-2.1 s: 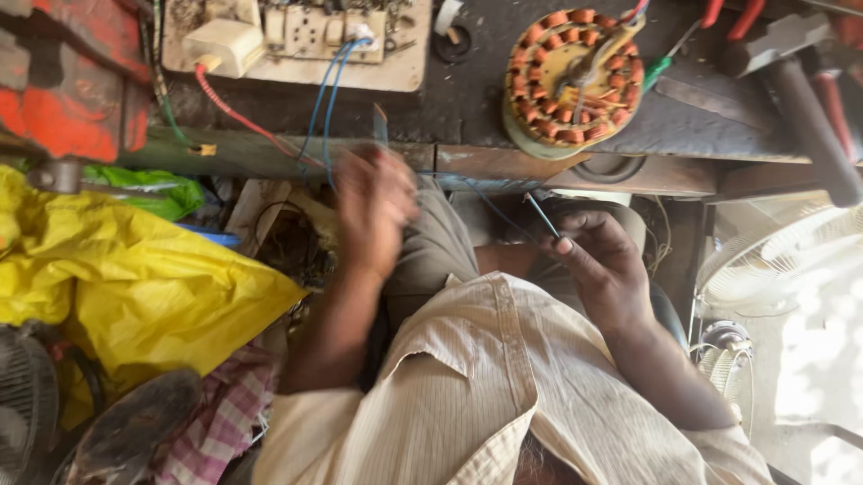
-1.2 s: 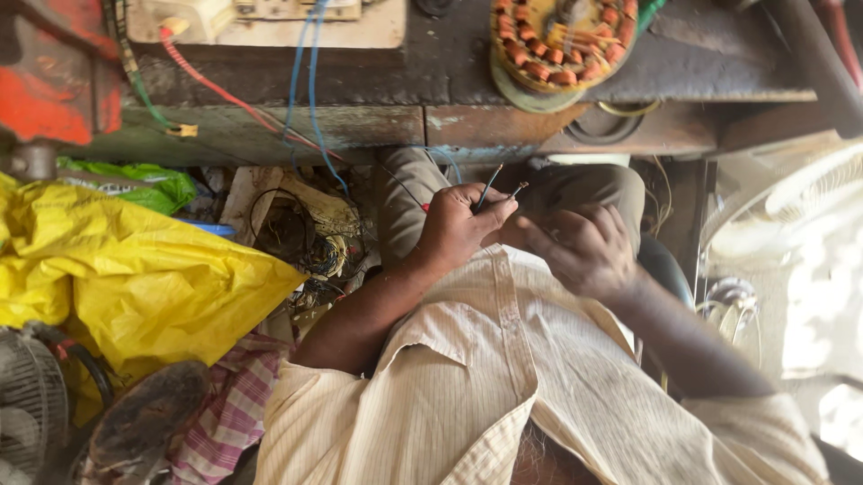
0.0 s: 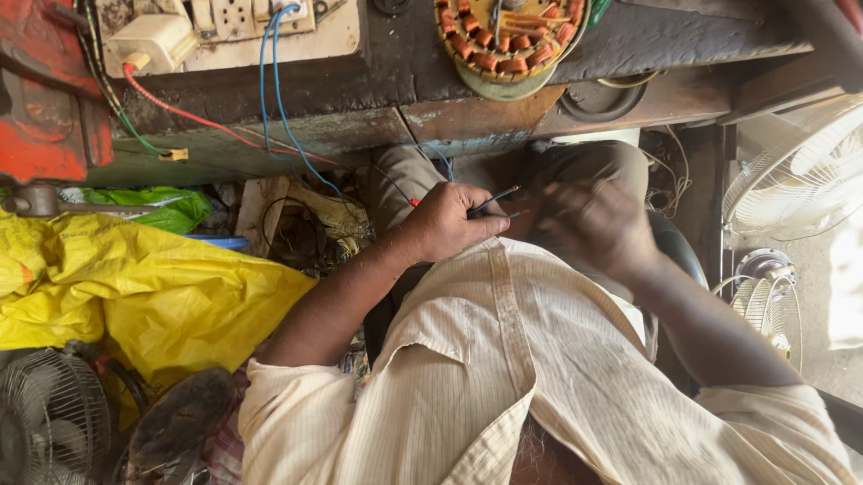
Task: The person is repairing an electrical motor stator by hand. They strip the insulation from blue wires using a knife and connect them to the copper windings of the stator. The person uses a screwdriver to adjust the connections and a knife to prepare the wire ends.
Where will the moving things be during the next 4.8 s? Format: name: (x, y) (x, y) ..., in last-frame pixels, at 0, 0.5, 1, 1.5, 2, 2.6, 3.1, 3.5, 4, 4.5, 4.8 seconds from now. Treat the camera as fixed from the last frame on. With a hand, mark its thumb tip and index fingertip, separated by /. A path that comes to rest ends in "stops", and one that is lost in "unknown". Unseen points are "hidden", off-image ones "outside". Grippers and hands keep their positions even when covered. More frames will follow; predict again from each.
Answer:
copper-wound motor stator: (511, 32) (511, 32) (511, 32) (511, 32) (511, 32) outside outside (497, 2) outside outside outside
flat hacksaw blade knife: (694, 7) (694, 7) (694, 7) outside (670, 3) outside (561, 86) (565, 65) (570, 35) (565, 27) (569, 26)
blue-tipped test wire with black lead: (510, 216) (453, 145) (376, 48) hidden hidden hidden hidden hidden hidden hidden hidden
blue-tipped test wire with red lead: (491, 201) (477, 209) (359, 57) outside outside (404, 57) outside outside (366, 18) (371, 28) (370, 31)
left hand: (505, 224)/(501, 224) (494, 221)/(493, 219) (380, 66)/(391, 85) outside/(390, 25) outside/(409, 24) (433, 61)/(428, 86) outside outside (415, 27)/(385, 57) (423, 34)/(392, 63) (425, 33)/(391, 66)
right hand: (550, 215)/(551, 191) (535, 218)/(534, 187) (652, 31)/(655, 14) outside (700, 1)/outside outside (569, 93)/(563, 87) (538, 144)/(540, 133) (567, 48)/(581, 38) stops

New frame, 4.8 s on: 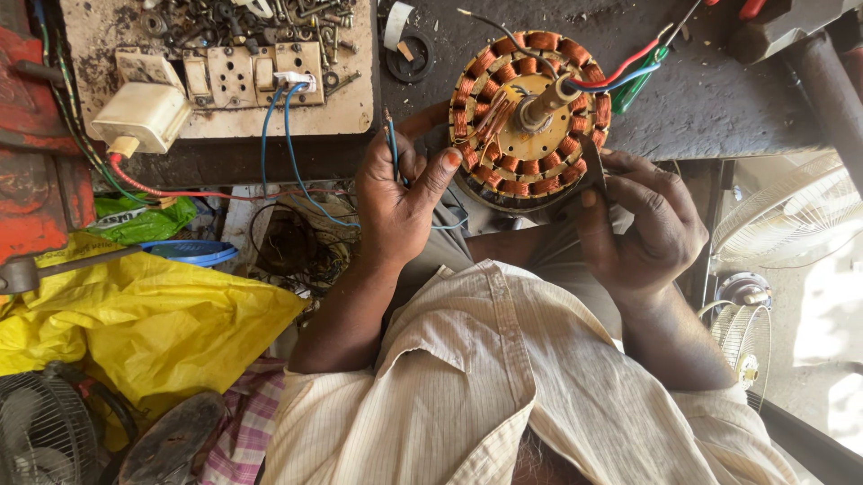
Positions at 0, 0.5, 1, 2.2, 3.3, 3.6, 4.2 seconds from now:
copper-wound motor stator: (529, 121) (532, 120) (528, 117) (552, 114) stops
flat hacksaw blade knife: (596, 172) (587, 173) (584, 169) (721, 55) (748, 98) stops
blue-tipped test wire with black lead: hidden hidden hidden hidden (710, 166) (657, 178) (648, 194)
blue-tipped test wire with red lead: (394, 145) (395, 147) (393, 146) (432, 216) (396, 217) (592, 89) hidden
left hand: (450, 153)/(413, 178) (454, 153)/(418, 170) (447, 156)/(414, 174) (446, 234)/(455, 254) (415, 224)/(408, 218) (542, 106)/(574, 73) outside
right hand: (589, 185)/(605, 181) (584, 184)/(598, 180) (587, 185)/(601, 177) (738, 109)/(753, 74) (700, 204)/(716, 184) (679, 203)/(689, 185) (669, 211)/(674, 200)

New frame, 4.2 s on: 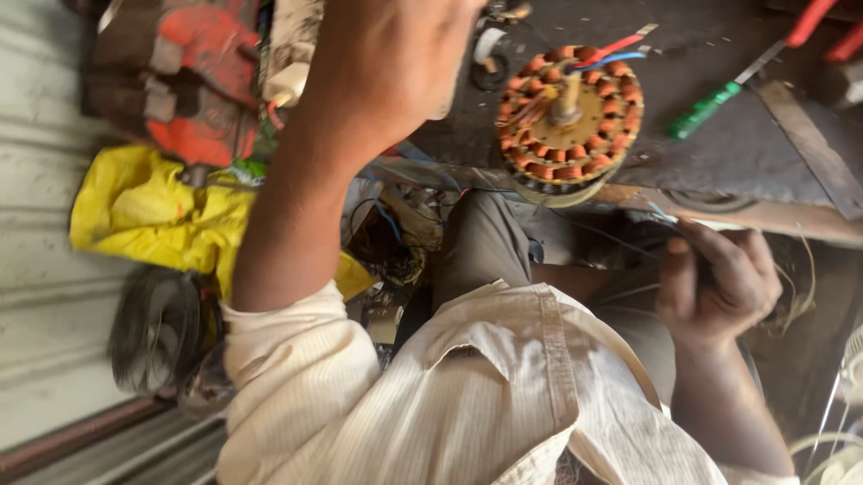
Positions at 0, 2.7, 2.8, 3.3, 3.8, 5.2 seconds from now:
copper-wound motor stator: (569, 121) (569, 121) (569, 121) (569, 121) (546, 137) (534, 134)
flat hacksaw blade knife: (809, 145) (809, 145) (809, 145) (809, 145) (809, 145) (836, 183)
blue-tipped test wire with black lead: (663, 217) (620, 188) (638, 191) (497, 232) (479, 216) (441, 218)
blue-tipped test wire with red lead: hidden hidden hidden (500, 219) (476, 189) (436, 190)
left hand: (436, 9)/outside (499, 41)/(506, 28) (463, 86)/(468, 76) (480, 216)/(495, 221) (462, 197)/(480, 165) (424, 190)/(452, 171)
right hand: (684, 236)/(689, 225) (642, 216)/(647, 198) (650, 226)/(659, 208) (552, 243)/(562, 229) (607, 169)/(601, 154) (859, 245)/(857, 224)

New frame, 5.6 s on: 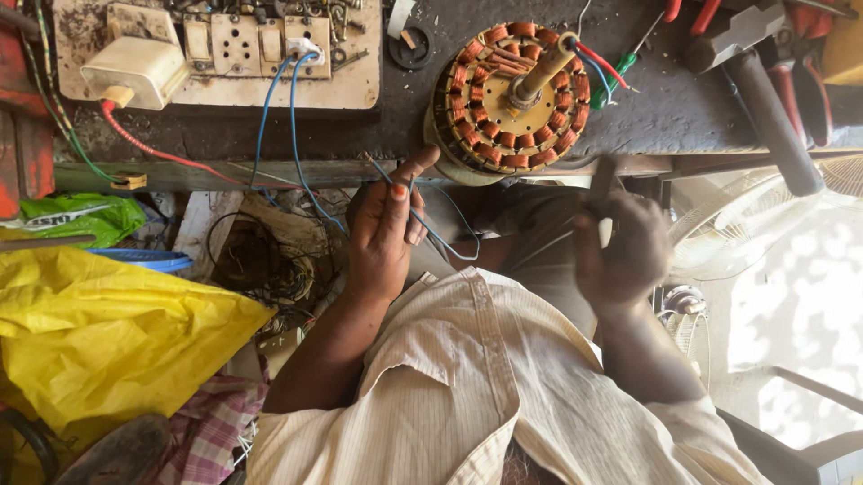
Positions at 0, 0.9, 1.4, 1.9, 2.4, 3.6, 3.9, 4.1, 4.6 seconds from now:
flat hacksaw blade knife: (603, 186) (565, 159) (560, 171) (563, 209) (727, 64) (693, 94) stops
blue-tipped test wire with black lead: (418, 216) (425, 210) (426, 208) (425, 207) (433, 215) (548, 218) (677, 169) (646, 185) (625, 181)
blue-tipped test wire with red lead: (411, 183) (436, 203) (447, 205) (447, 204) (456, 210) (493, 208) (503, 207) (518, 185) (518, 180)
left hand: (399, 187)/(425, 175) (420, 205)/(440, 207) (430, 208)/(444, 210) (431, 208)/(442, 208) (451, 216)/(449, 213) (533, 240)/(542, 211) (498, 225)/(487, 216) (513, 206)/(500, 216) (514, 193)/(501, 205)
right hand: (589, 209)/(608, 201) (569, 180)/(572, 160) (561, 186)/(565, 164) (564, 189)/(566, 172) (702, 108)/(737, 81) (578, 234)/(598, 217) (676, 219)/(687, 200) (658, 225)/(669, 212) (639, 223)/(652, 208)

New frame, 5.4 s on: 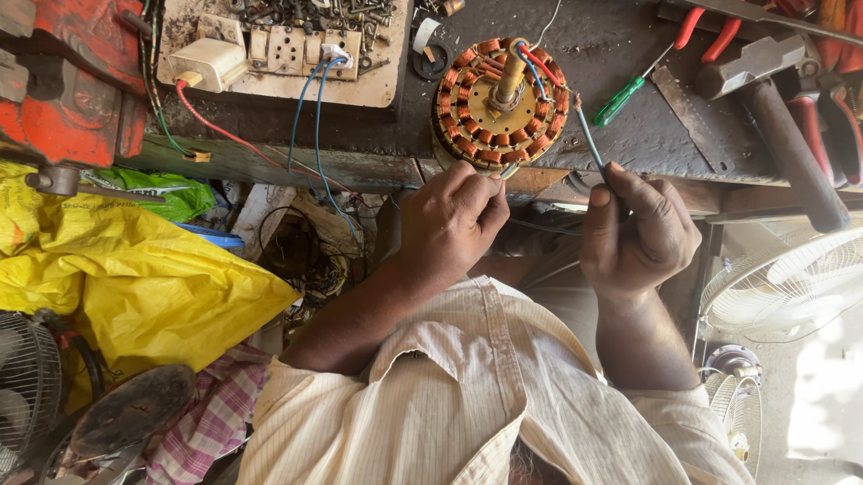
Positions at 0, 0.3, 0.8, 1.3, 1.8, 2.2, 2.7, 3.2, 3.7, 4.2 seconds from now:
flat hacksaw blade knife: (689, 119) (689, 119) (689, 119) (689, 119) (689, 119) (689, 119) (688, 103) (781, 180) (566, 160) (544, 150)
blue-tipped test wire with black lead: (591, 139) (588, 132) (591, 155) (445, 194) (434, 170) (434, 139) (409, 166) (410, 173) (396, 158) (406, 154)
blue-tipped test wire with red lead: (508, 171) (509, 171) (507, 178) (461, 225) (428, 134) (424, 95) (409, 142) (415, 158) (410, 163) (423, 161)
left hand: (503, 183)/(486, 196) (501, 183)/(485, 196) (502, 199)/(487, 200) (440, 213)/(460, 215) (415, 149)/(433, 110) (415, 110)/(432, 124) (396, 150)/(417, 115) (401, 164)/(427, 138) (398, 170)/(422, 131) (407, 167)/(436, 143)
right hand: (605, 181)/(616, 167) (603, 174)/(614, 160) (601, 199)/(613, 184) (488, 239)/(497, 232) (615, 90)/(555, 77) (598, 155)/(602, 126) (709, 150)/(722, 141) (694, 201)/(731, 196) (566, 178)/(577, 163) (554, 172)/(557, 154)

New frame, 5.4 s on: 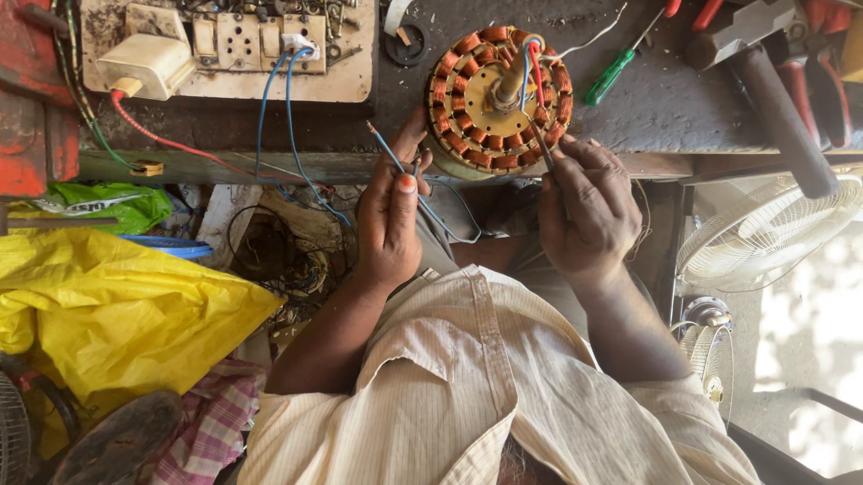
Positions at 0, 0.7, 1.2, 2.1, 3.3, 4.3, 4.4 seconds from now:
flat hacksaw blade knife: (543, 148) (686, 62) (691, 80) stops
blue-tipped test wire with black lead: (395, 160) (401, 149) (447, 201) (599, 186) (535, 179) (418, 196) (413, 193)
blue-tipped test wire with red lead: (417, 167) (409, 131) (437, 128) (507, 119) (518, 117) (411, 172) (400, 164)
left hand: (402, 180)/(419, 132) (396, 145)/(414, 91) (463, 217)/(467, 212) (480, 156)/(487, 122) (493, 152)/(501, 117) (420, 205)/(439, 208) (404, 187)/(428, 177)
right hand: (552, 174)/(555, 152) (685, 94)/(707, 84) (518, 249)/(543, 218) (608, 220)/(620, 205) (553, 210)/(560, 195) (545, 198)/(550, 189) (611, 127)/(596, 102)

